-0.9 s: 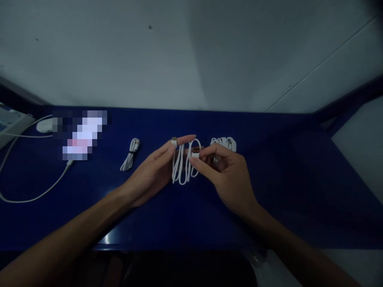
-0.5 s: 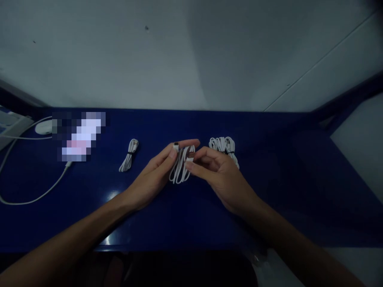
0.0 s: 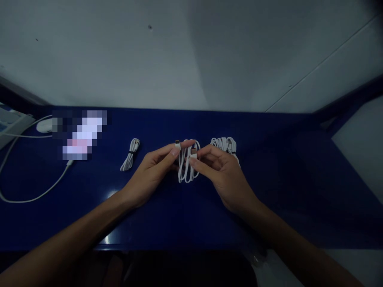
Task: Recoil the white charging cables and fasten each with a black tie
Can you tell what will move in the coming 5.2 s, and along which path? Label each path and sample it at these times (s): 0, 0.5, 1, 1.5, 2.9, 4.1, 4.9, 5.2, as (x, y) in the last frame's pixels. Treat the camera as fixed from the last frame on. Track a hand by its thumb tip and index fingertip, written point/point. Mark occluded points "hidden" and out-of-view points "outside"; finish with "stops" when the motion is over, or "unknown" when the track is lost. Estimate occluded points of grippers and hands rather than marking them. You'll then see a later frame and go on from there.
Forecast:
coiled white charging cable: (188, 163) (191, 166) (193, 169) stops
left hand: (179, 148)/(195, 144) (183, 153)/(191, 143) (187, 158)/(194, 147) (188, 160)/(198, 156) (191, 157)/(193, 169) (190, 162)/(192, 155) stops

